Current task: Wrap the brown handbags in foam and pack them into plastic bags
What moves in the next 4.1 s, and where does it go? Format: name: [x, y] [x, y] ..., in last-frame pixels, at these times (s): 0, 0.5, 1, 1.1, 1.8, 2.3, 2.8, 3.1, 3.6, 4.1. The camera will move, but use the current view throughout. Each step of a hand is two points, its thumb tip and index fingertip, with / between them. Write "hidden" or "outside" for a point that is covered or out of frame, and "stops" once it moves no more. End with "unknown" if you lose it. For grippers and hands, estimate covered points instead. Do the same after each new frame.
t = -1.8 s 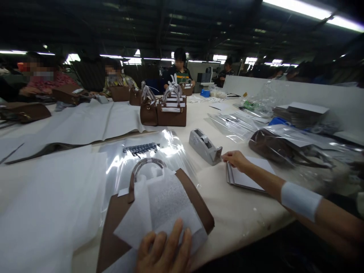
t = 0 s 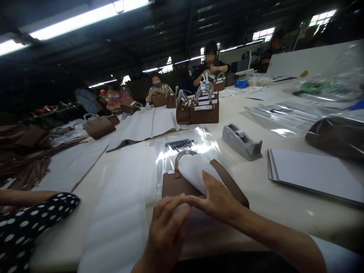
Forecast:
brown handbag: [199, 190] [192, 178] [199, 189] [203, 198] [201, 195] [198, 190] [195, 193] [196, 194] [199, 192] [194, 193]
white foam wrap sheet: [196, 174] [197, 171] [201, 177] [201, 183] [198, 184] [196, 184] [192, 188] [193, 189] [196, 188] [190, 189]
left hand: [182, 218]/[192, 208] [178, 170]/[180, 164] [184, 173]/[179, 173] [181, 171]/[179, 173] [178, 204]/[176, 206] [177, 201]/[172, 198] [170, 210]/[168, 211] [171, 203]/[167, 204] [170, 201]/[169, 205] [167, 228]/[175, 211]

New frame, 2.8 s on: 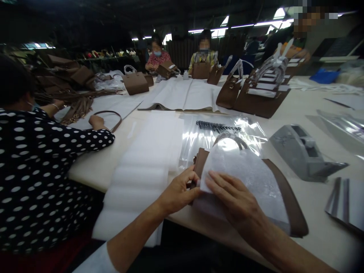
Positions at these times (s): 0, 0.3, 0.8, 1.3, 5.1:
left hand: [205, 191]/[199, 190] [204, 184]/[197, 182] [201, 180]/[198, 183] [193, 204]/[210, 195] [209, 219]/[213, 206]
right hand: [223, 193]/[208, 183] [219, 208]/[204, 199] [214, 209]/[200, 199] [259, 207]/[248, 194] outside/[357, 171]

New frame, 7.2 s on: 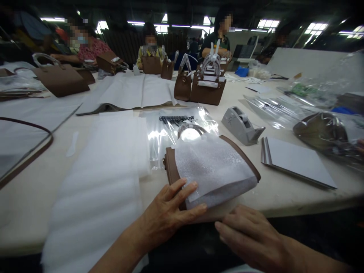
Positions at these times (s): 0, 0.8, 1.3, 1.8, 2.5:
brown handbag: [209, 173] [218, 169] [253, 159] [300, 145] [300, 145]
white foam wrap sheet: [212, 171] [215, 176] [245, 169] [282, 161] [282, 161]
clear printed plastic bag: [179, 130] [179, 130] [179, 130] [187, 136] [186, 136]
left hand: [185, 209]/[204, 208] [187, 211]/[192, 201] [185, 180]/[193, 170] [188, 167]/[189, 162] [178, 158]/[178, 160]
right hand: [227, 230]/[217, 228] [190, 124]/[188, 123] unknown

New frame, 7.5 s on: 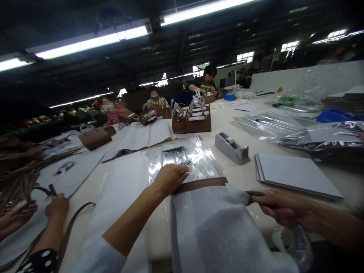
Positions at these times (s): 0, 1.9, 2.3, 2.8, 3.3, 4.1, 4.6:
brown handbag: [219, 231] [176, 164] stops
white foam wrap sheet: [222, 234] [176, 161] stops
stack of white cardboard sheets: [293, 174] [285, 168] [283, 169] [285, 177] [289, 172] [285, 194] [272, 208]
left hand: [189, 172]/[188, 175] [247, 203]/[250, 192] [280, 180]/[277, 183] [264, 177]/[268, 179] [260, 174]/[263, 173] [234, 161]/[252, 166] [247, 186]/[268, 195]
right hand: [254, 200]/[252, 203] [284, 184]/[277, 166] [271, 154]/[275, 152] [270, 157]/[271, 156] [308, 158]/[309, 160] [315, 180]/[303, 174] [294, 198]/[278, 193]

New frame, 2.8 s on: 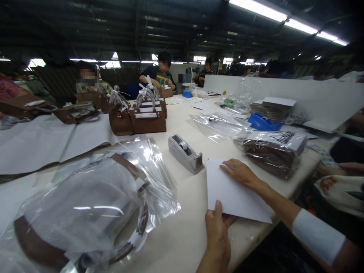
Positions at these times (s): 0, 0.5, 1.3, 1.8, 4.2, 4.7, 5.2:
stack of white cardboard sheets: [236, 191] [239, 186] [245, 242] outside hidden outside [218, 243]
left hand: [219, 201]/[221, 198] [215, 199]/[217, 192] [183, 196]/[206, 195] [200, 238]/[226, 247] unknown
right hand: [222, 167]/[223, 164] [254, 171]/[252, 168] [276, 221]/[256, 198] [256, 250]/[234, 226] unknown

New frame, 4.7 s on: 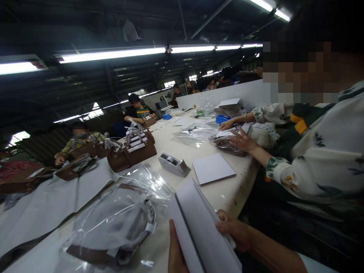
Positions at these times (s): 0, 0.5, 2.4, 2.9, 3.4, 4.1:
clear printed plastic bag: [117, 224] [117, 224] [115, 220] [111, 227] [108, 226] [115, 220]
stack of white cardboard sheets: [202, 231] [197, 207] [189, 177] stops
white cardboard sheet: hidden hidden [182, 236] [162, 247] [137, 234] [106, 217]
right hand: [218, 230]/[215, 241] [214, 196]/[209, 190] [211, 246]/[196, 244] [179, 234]/[168, 237] unknown

